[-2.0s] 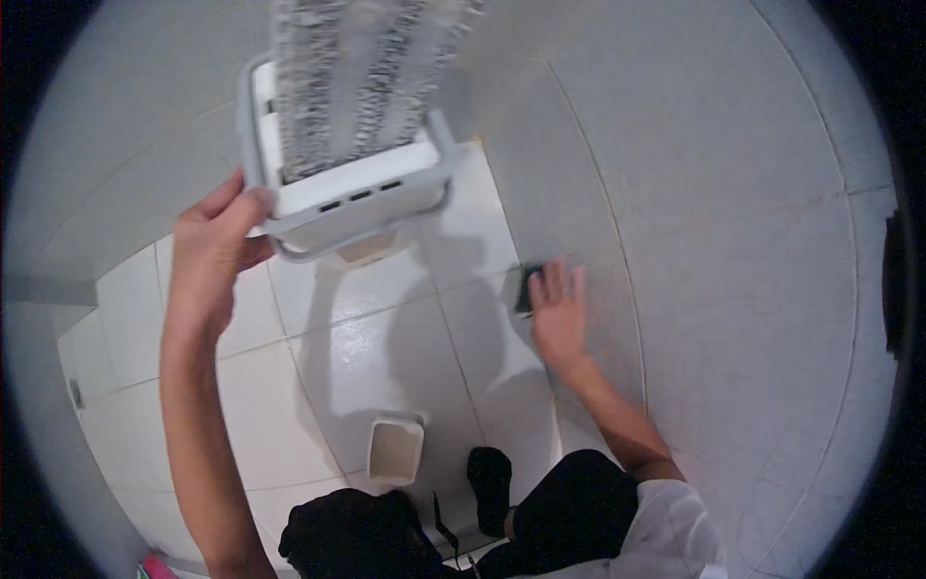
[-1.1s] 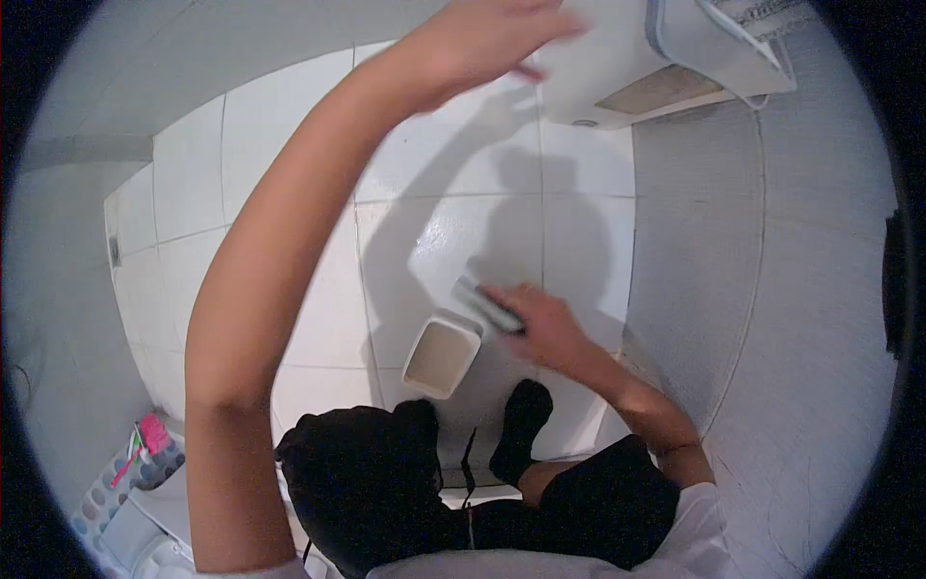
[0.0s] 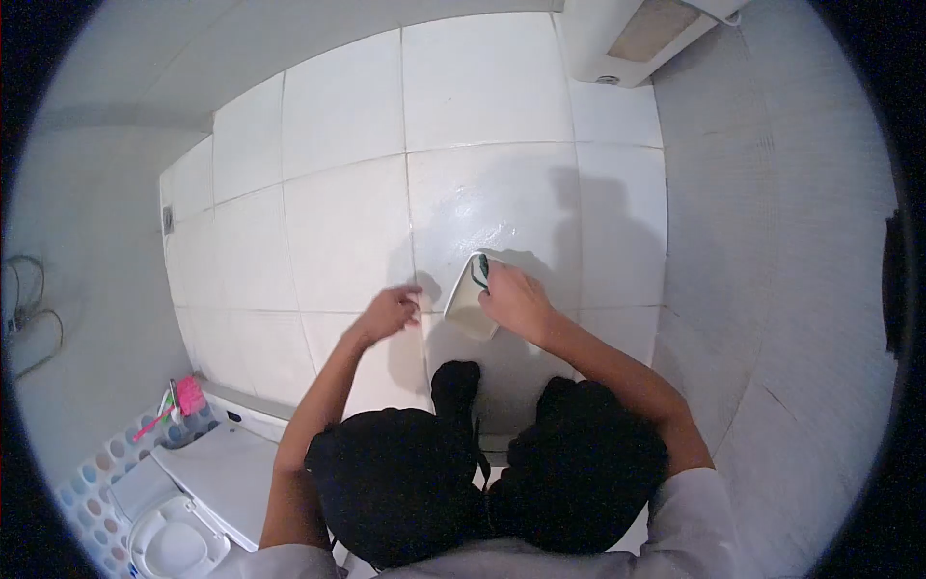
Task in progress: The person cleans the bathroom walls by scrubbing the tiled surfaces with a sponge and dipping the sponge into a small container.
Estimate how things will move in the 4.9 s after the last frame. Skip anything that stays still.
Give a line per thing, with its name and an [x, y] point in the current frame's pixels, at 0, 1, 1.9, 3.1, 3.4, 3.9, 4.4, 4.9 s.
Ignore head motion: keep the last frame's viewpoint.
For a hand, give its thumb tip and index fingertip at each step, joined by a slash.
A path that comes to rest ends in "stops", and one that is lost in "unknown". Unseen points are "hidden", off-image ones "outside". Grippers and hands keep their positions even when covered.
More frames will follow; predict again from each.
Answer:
green and white scrub sponge: [482, 271] [473, 311] hidden [753, 253] [744, 173] [718, 182] [740, 96] [769, 170]
left hand: [416, 311]/[420, 292] [424, 343]/[426, 316] [435, 202]/[419, 170] unknown
right hand: [488, 290]/[495, 278] [486, 327]/[480, 302] unknown

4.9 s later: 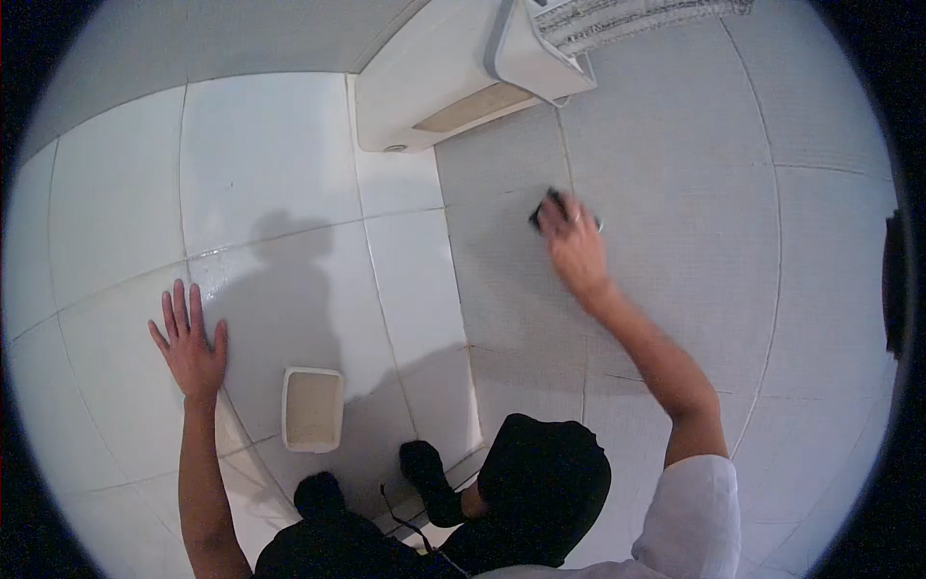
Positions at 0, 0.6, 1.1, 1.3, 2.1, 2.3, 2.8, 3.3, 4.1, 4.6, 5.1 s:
green and white scrub sponge: [560, 214] [564, 207] [555, 130] [573, 191] [555, 131] [497, 185] [547, 174] [492, 163] [425, 169] [410, 217] [363, 276]
right hand: [545, 230]/[540, 208] [550, 226]/[550, 200] [542, 137]/[546, 113] [555, 186]/[559, 159] [544, 148]/[541, 119] [491, 208]/[484, 183] [540, 196]/[536, 169] [481, 182]/[481, 153] [419, 186]/[429, 166] [404, 235]/[402, 208] [364, 299]/[348, 273]

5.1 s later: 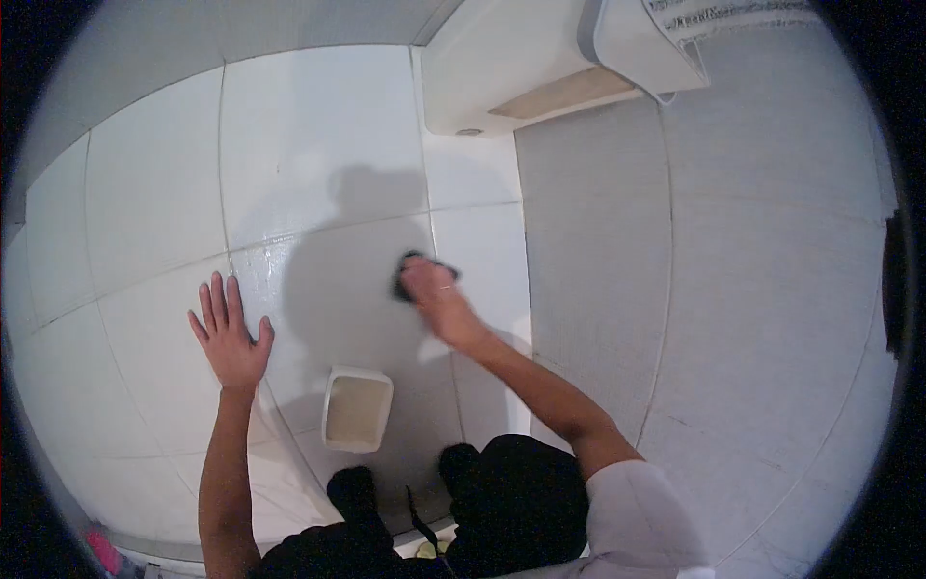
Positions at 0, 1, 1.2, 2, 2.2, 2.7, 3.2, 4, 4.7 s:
green and white scrub sponge: [421, 275] [318, 114] [214, 201] hidden [778, 261] hidden hidden hidden hidden
left hand: [260, 318]/[230, 276] [256, 321]/[220, 282] [251, 323]/[218, 285] [269, 312]/[240, 270] [270, 308]/[237, 268] [280, 308]/[240, 269] unknown
right hand: [420, 300]/[403, 271] [295, 136]/[301, 101] [226, 226]/[203, 212] unknown

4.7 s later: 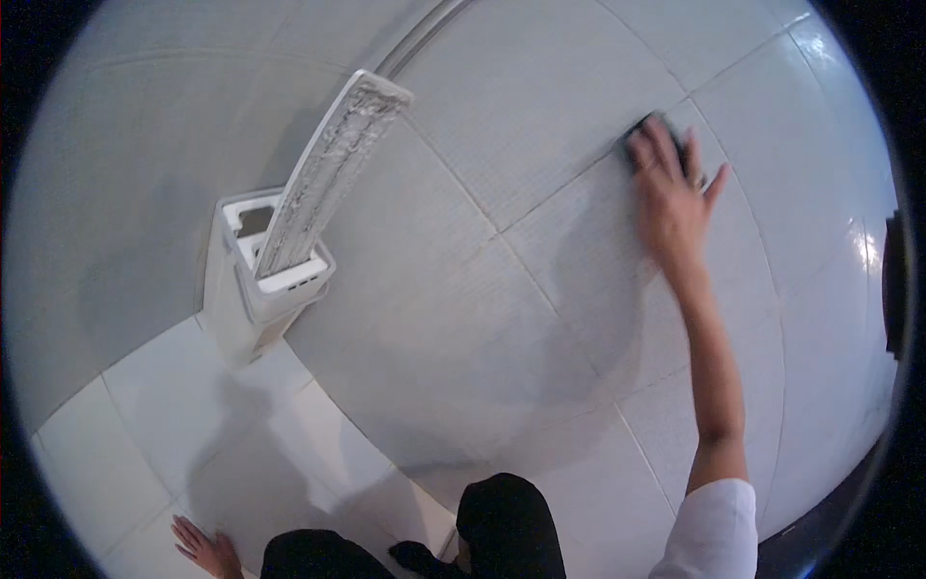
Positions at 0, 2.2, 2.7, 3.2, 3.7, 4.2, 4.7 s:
green and white scrub sponge: [655, 145] hidden hidden hidden [860, 139] hidden hidden

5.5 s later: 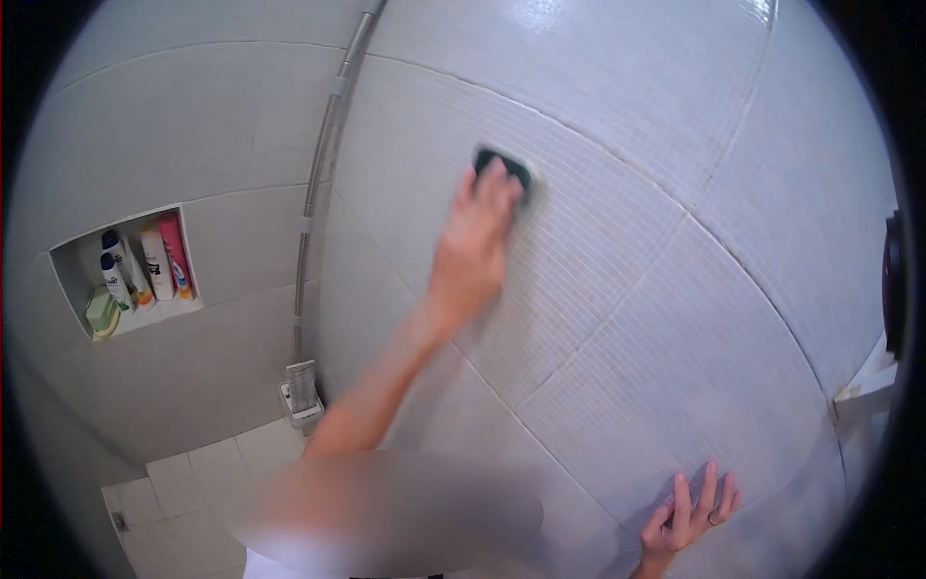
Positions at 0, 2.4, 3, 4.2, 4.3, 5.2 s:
green and white scrub sponge: [502, 177] outside [156, 513] [89, 243] [89, 242] [48, 259]
left hand: [505, 236]/[519, 198] outside [154, 511]/[145, 510] [97, 250]/[93, 233] [97, 248]/[94, 233] [54, 278]/[44, 256]
right hand: [678, 506]/[684, 476] [544, 444]/[541, 426] [373, 384]/[357, 361] [139, 103]/[148, 62] [140, 103]/[149, 62] [149, 100]/[160, 61]

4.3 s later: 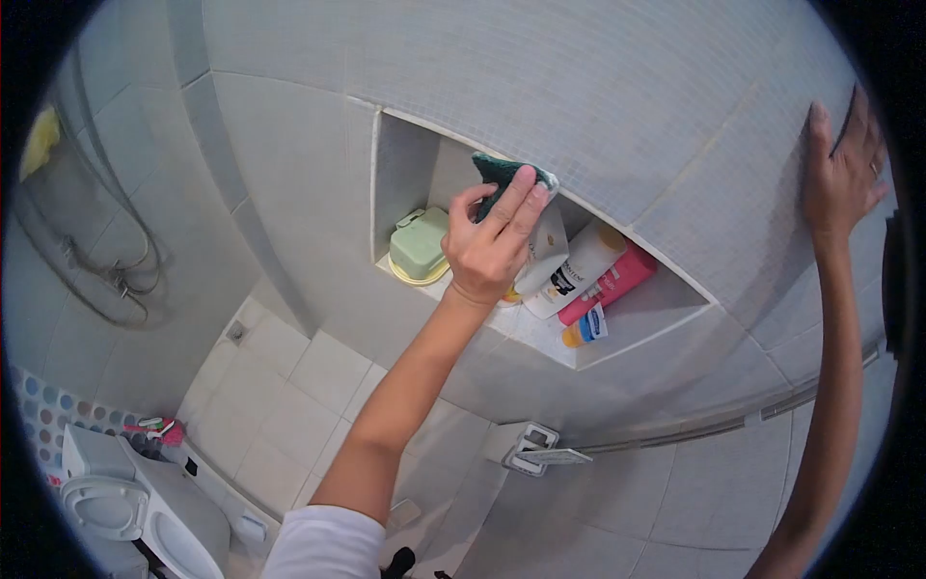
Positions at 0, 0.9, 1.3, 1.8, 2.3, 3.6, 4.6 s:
green and white scrub sponge: [511, 184] [373, 130] [298, 189] [322, 157] [327, 205] [333, 207] [343, 264]
left hand: [520, 208]/[543, 188] [366, 169]/[366, 120] [323, 213]/[303, 173] [344, 192]/[340, 150] [347, 228]/[344, 192] [343, 185]/[327, 173] [348, 244]/[342, 240]

